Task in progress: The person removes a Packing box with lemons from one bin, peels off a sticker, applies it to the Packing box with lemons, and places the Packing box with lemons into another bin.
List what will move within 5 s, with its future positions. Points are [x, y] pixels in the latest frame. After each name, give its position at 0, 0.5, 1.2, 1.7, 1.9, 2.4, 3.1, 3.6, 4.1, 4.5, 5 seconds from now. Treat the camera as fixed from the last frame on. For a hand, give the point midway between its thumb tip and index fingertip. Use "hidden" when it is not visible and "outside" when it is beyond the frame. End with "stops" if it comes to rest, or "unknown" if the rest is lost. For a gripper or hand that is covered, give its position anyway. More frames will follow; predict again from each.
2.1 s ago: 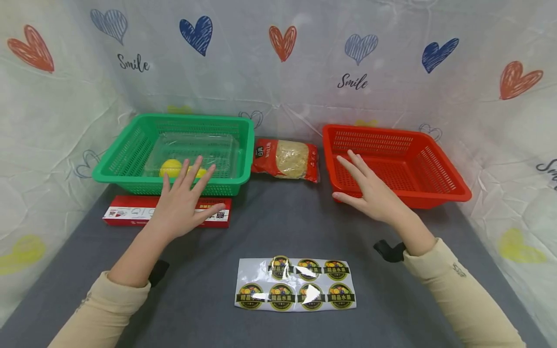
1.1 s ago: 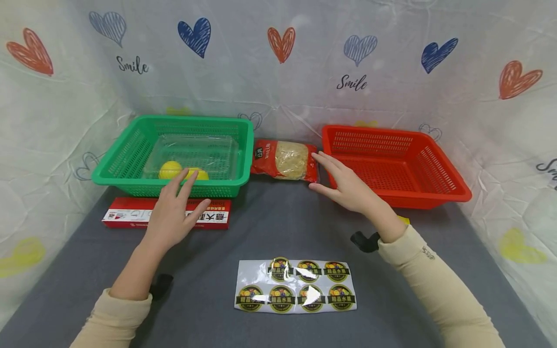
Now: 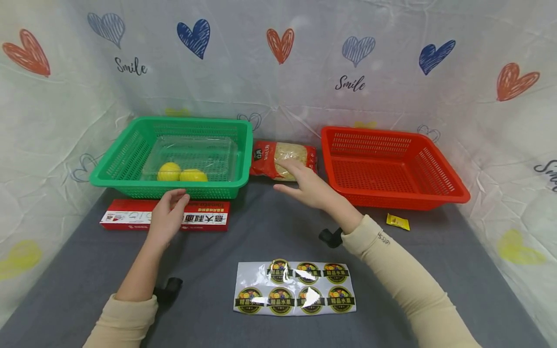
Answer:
left hand: [184, 191] [179, 182] [169, 184] stops
right hand: [273, 174] [257, 173] [242, 172] [229, 172] [225, 171] [210, 170] [207, 160] [211, 156] stops

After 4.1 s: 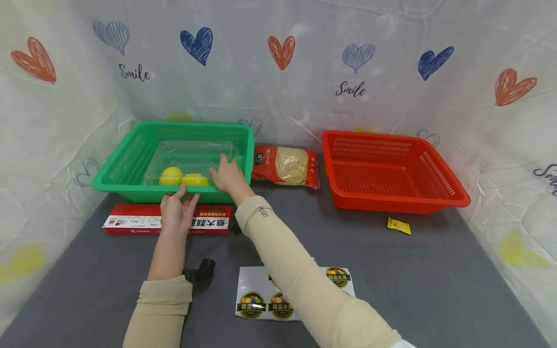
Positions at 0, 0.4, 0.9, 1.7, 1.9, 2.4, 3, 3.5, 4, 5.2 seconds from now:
clear plastic box with two lemons: [191, 163] [191, 164] [190, 163] [189, 161] [190, 161] [188, 158] [189, 150] [190, 148] [195, 147] [222, 159]
right hand: [215, 160] [215, 160] [214, 160] [213, 154] [214, 155] [216, 153] [223, 142] [226, 139] [234, 139] [269, 152]

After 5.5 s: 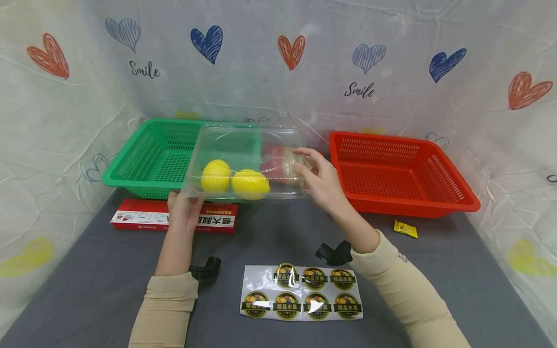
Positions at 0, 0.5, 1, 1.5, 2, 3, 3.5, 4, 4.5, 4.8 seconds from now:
clear plastic box with two lemons: [246, 162] [264, 172] [283, 186] [295, 208] [298, 221] [295, 227] [294, 221] [294, 216] [293, 213] [292, 211]
right hand: [292, 158] [312, 171] [331, 186] [345, 209] [343, 223] [337, 230] [332, 222] [332, 218] [330, 214] [330, 213]

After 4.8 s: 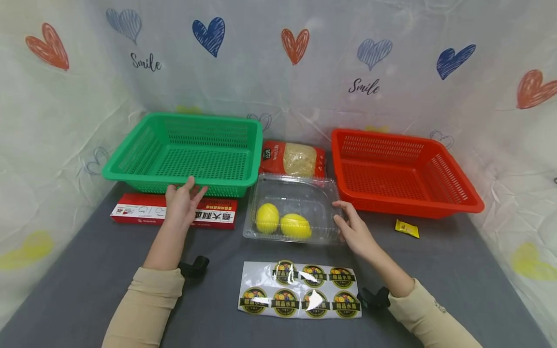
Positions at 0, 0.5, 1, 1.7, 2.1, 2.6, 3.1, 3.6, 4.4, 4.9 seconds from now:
left hand: [186, 177] [180, 177] [178, 178] [186, 180] [189, 190] [201, 209] [217, 223] [234, 242] [254, 264] [265, 274]
right hand: [331, 211] [330, 214] [337, 219] [347, 226] [347, 230] [344, 234] [325, 249] [311, 258] [294, 266] [290, 265]

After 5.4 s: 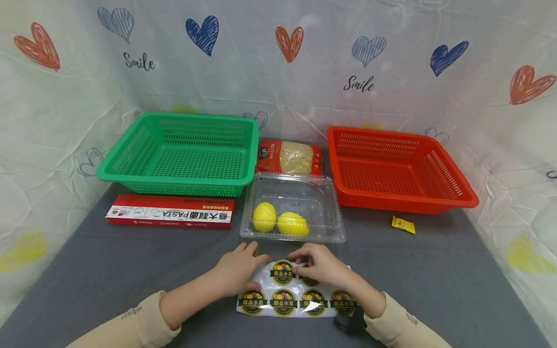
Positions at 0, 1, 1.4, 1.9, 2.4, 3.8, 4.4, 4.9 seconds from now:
round black and gold sticker: [283, 273] [284, 272] [283, 273] [288, 265] [288, 263] [290, 240] [291, 213] [292, 196]
left hand: [265, 277] [263, 280] [263, 281] [262, 279] [269, 269] [276, 243] [278, 213] [279, 196]
right hand: [288, 266] [291, 268] [292, 268] [297, 263] [298, 261] [302, 243] [302, 218] [302, 201]

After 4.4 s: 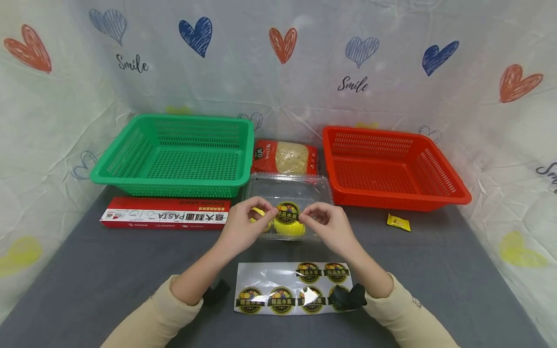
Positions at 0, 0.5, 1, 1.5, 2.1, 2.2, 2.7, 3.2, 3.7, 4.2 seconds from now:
round black and gold sticker: [287, 213] [288, 196] [289, 195] [289, 196] stops
left hand: [274, 213] [275, 196] [277, 193] [278, 193] [279, 194] stops
right hand: [298, 217] [298, 201] [299, 196] [299, 195] [297, 197] [297, 197] stops

